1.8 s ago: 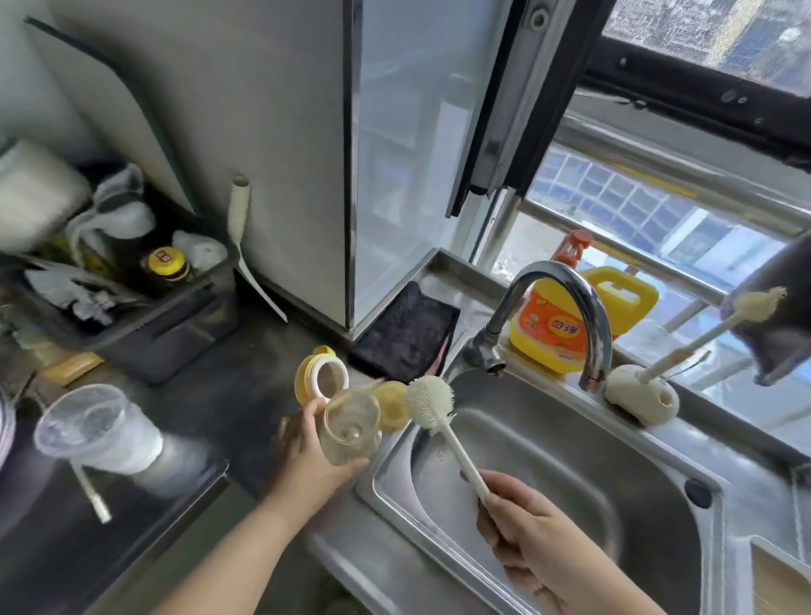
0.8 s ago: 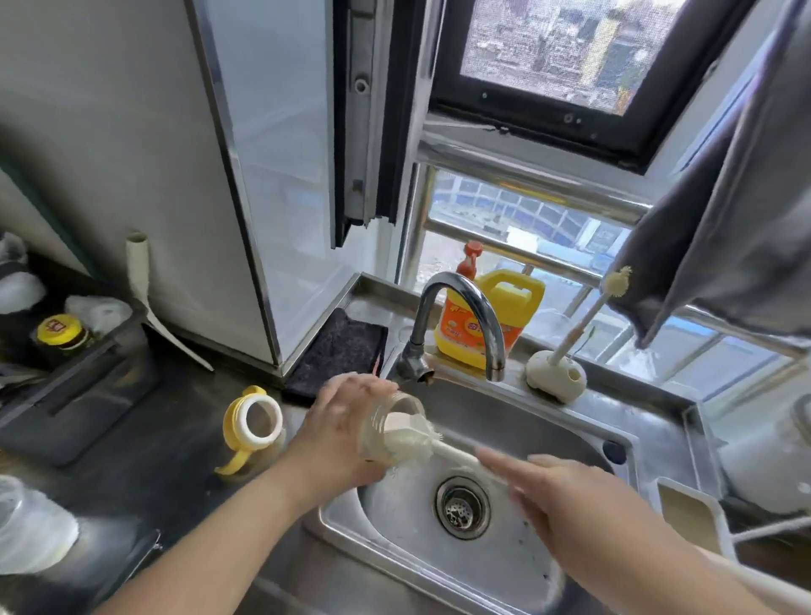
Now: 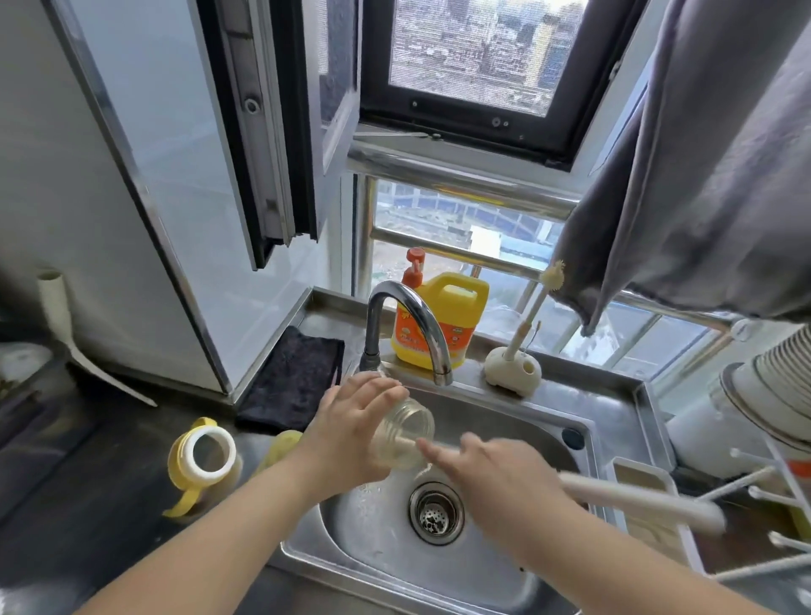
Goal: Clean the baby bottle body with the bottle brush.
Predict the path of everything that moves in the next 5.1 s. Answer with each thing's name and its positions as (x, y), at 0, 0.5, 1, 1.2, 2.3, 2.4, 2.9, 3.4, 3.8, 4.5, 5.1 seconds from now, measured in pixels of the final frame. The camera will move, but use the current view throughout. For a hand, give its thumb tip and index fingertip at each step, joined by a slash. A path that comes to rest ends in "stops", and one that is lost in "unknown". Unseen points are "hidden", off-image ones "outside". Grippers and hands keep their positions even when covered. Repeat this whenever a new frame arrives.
clear baby bottle body: (398, 431) (409, 405) (419, 413) (418, 416) (431, 417) (433, 418) (438, 414) (427, 397) (433, 385) (392, 422) (415, 431)
long white bottle brush: (558, 483) (511, 510) (555, 474) (523, 517) (555, 510) (587, 455) (560, 533) (607, 476) (538, 533) (568, 461) (521, 565)
left hand: (395, 471)/(405, 392) (418, 438)/(419, 368) (414, 455)/(430, 375) (424, 451)/(430, 380) (431, 451)/(447, 378) (437, 453)/(450, 378) (448, 438)/(455, 379) (421, 428)/(440, 360) (449, 401)/(435, 339) (382, 455)/(404, 381) (427, 450)/(418, 395)
right hand: (455, 461)/(405, 415) (424, 426)/(399, 409) (467, 457)/(430, 399) (434, 451)/(406, 426) (461, 450)/(422, 418) (483, 435)/(435, 396) (455, 437)/(429, 414) (509, 437)/(453, 375) (450, 412)/(420, 385) (454, 435)/(402, 390) (424, 476)/(395, 456)

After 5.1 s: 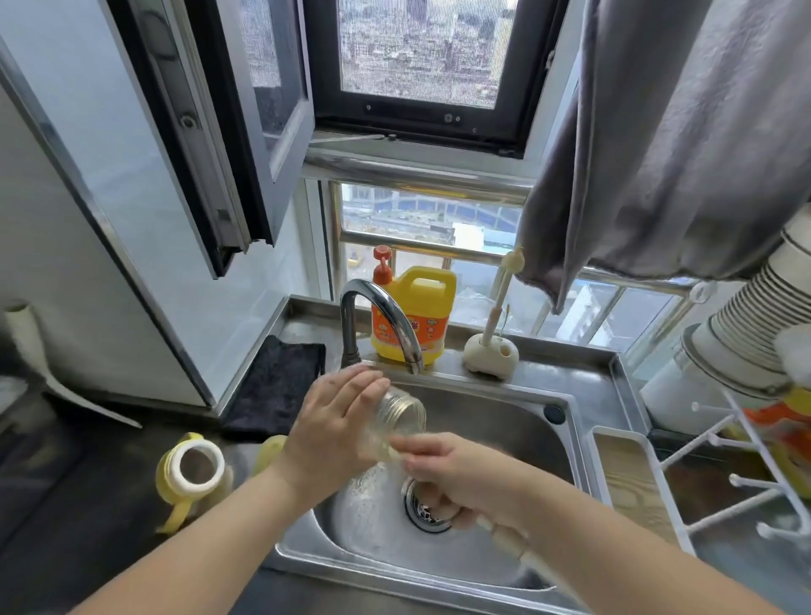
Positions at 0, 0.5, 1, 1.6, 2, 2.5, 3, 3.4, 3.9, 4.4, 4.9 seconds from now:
clear baby bottle body: (389, 418) (393, 435) (379, 421) (399, 436) (389, 413) (394, 431) (406, 409) (389, 442) (388, 418) (387, 417) (389, 405)
long white bottle brush: (494, 530) (488, 502) (561, 471) (546, 461) (494, 532) (543, 481) (514, 512) (550, 468) (492, 536) (526, 461) (470, 530)
left hand: (403, 435)/(388, 384) (395, 459)/(398, 396) (391, 457)/(378, 380) (404, 460)/(405, 393) (410, 426)/(385, 368) (400, 447)/(394, 388) (385, 449)/(399, 378) (380, 477)/(395, 403) (386, 449)/(388, 378) (379, 453)/(394, 378) (397, 405)/(386, 365)
right hand: (398, 459)/(370, 443) (410, 460)/(382, 443) (442, 439)/(398, 404) (444, 447)/(409, 423) (393, 435)/(369, 422) (423, 451)/(385, 439) (420, 435)/(397, 429) (455, 447)/(400, 399) (402, 445)/(371, 431) (435, 439)/(393, 393) (392, 432)/(368, 417)

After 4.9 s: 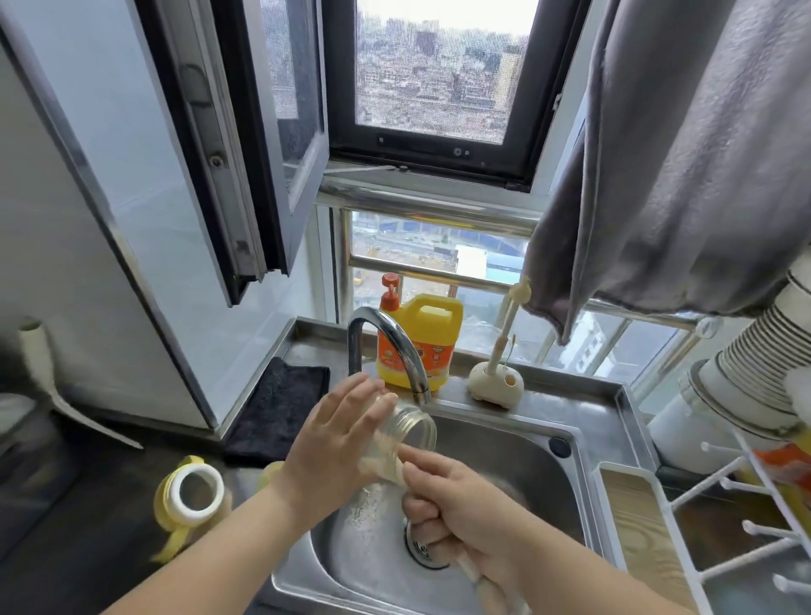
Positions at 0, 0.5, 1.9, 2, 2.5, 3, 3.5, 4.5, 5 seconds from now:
clear baby bottle body: (395, 437) (390, 459) (401, 425) (399, 437) (401, 428) (428, 381) (413, 403) (498, 498) (526, 475)
long white bottle brush: (476, 574) (506, 581) (514, 528) (542, 493) (524, 531) (605, 412) (532, 537) (714, 581) outside
left hand: (403, 437)/(393, 396) (380, 472)/(389, 421) (415, 451)/(403, 385) (408, 465)/(402, 394) (407, 452)/(401, 391) (422, 422)/(435, 338) (420, 423)/(414, 360) (490, 545)/(506, 452) (530, 519)/(529, 430)
right hand: (398, 466)/(374, 449) (400, 499)/(380, 505) (411, 460)/(381, 439) (425, 462)/(385, 440) (412, 456)/(385, 452) (493, 392)/(437, 356) (422, 431)/(390, 412) (546, 527)/(501, 491) (560, 514)/(555, 529)

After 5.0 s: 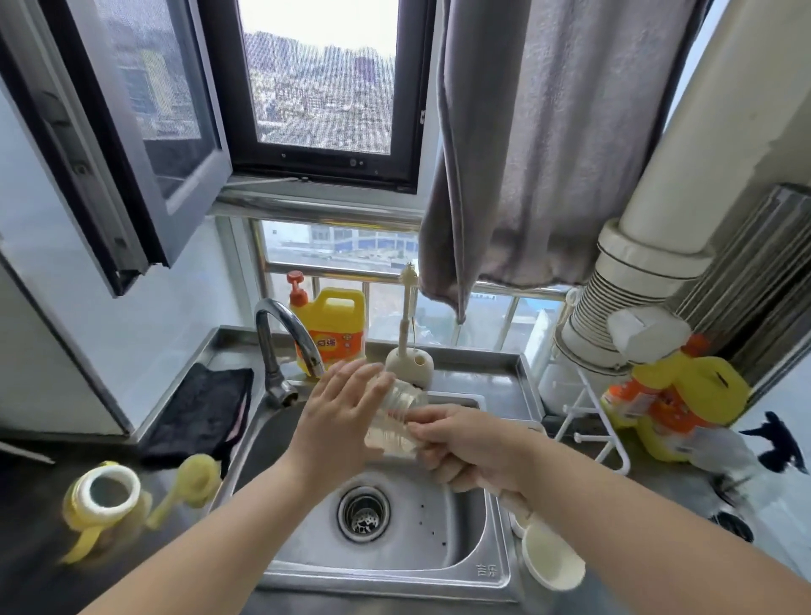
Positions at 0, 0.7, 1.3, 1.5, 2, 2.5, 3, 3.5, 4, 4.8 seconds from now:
clear baby bottle body: (392, 415) (382, 414) (388, 398) (387, 395) (387, 393) (388, 405) (382, 398) (381, 400) (384, 386) (379, 377)
long white bottle brush: (509, 500) (512, 455) (486, 485) (510, 457) (482, 480) (515, 428) (485, 500) (484, 500) (539, 445) (529, 429)
left hand: (400, 452)/(388, 376) (385, 455)/(387, 376) (372, 438)/(396, 354) (374, 436)/(390, 363) (382, 411)/(389, 357) (386, 438)/(394, 367) (369, 412)/(383, 360) (355, 423)/(386, 364) (358, 414)/(386, 351) (356, 393)/(385, 340)
right hand: (403, 432)/(391, 438) (418, 434)/(387, 417) (391, 416)/(368, 408) (412, 422)/(375, 398) (386, 406)/(369, 402) (438, 452)/(412, 415) (389, 424)/(365, 403) (407, 437)/(375, 402) (444, 413)/(390, 365) (433, 394)/(391, 349)

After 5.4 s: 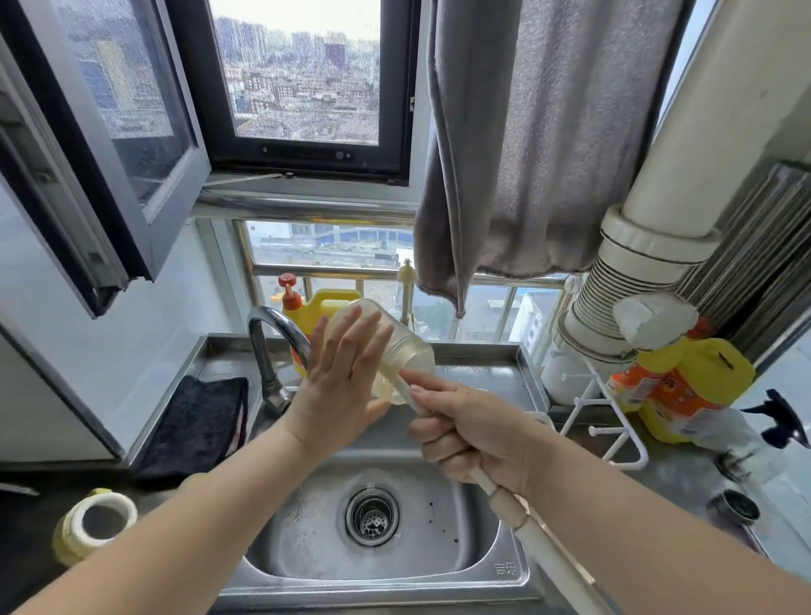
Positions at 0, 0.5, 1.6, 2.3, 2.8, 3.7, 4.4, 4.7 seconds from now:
clear baby bottle body: (390, 354) (410, 388) (398, 407) (390, 394) (376, 402) (393, 395) stops
long white bottle brush: (501, 500) (558, 456) (547, 467) (511, 393) (491, 452) (528, 416) (547, 403) (547, 445)
left hand: (391, 387)/(384, 322) (388, 430)/(413, 354) (416, 446)/(406, 367) (410, 428)/(410, 353) (392, 435)/(384, 363) (407, 428)/(403, 356) (400, 431)/(406, 357) (407, 427)/(405, 357)
right hand: (406, 393)/(383, 369) (447, 417)/(397, 388) (422, 425)/(381, 395) (441, 447)/(440, 415) (414, 414)/(388, 402) (444, 414)/(422, 408) (455, 393)/(412, 360) (434, 423)/(397, 413)

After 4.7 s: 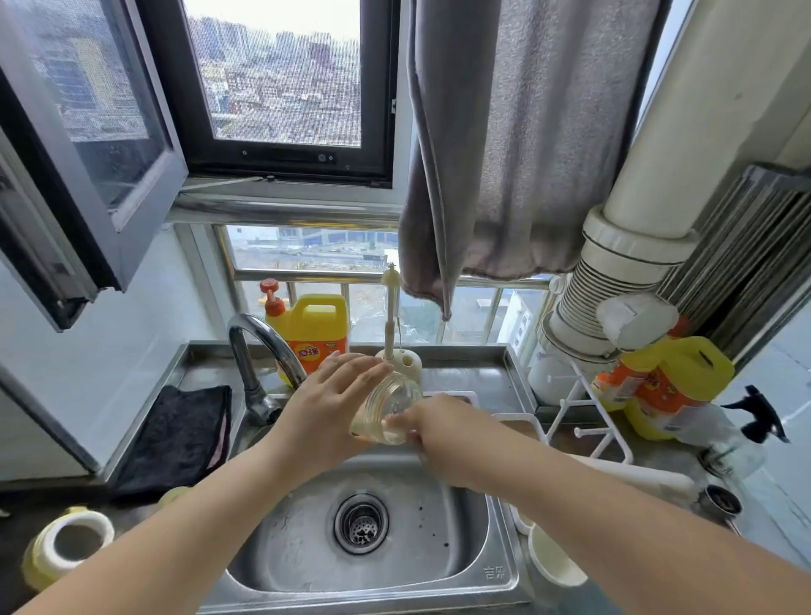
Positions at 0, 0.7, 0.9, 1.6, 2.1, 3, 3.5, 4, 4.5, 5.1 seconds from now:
clear baby bottle body: (381, 407) (367, 391) (365, 384) (372, 395) (374, 372) (368, 380) (368, 387) (361, 404) (356, 398) (368, 397)
long white bottle brush: (532, 450) (463, 449) (461, 437) (517, 430) (491, 480) (482, 451) (514, 403) (521, 401) (475, 455) (526, 403)
left hand: (392, 435)/(389, 364) (383, 420)/(374, 351) (378, 419)/(367, 347) (383, 432)/(380, 356) (388, 395)/(380, 332) (375, 406)/(371, 340) (376, 427)/(375, 347) (370, 444)/(375, 358) (370, 434)/(368, 356) (380, 431)/(372, 354)
right hand: (419, 431)/(382, 421) (423, 434)/(374, 395) (439, 428)/(395, 404) (452, 409)/(390, 385) (408, 424)/(377, 403) (416, 420)/(373, 399) (448, 390)/(383, 377) (436, 399)/(393, 393) (407, 425)/(372, 414) (453, 401)/(401, 401)

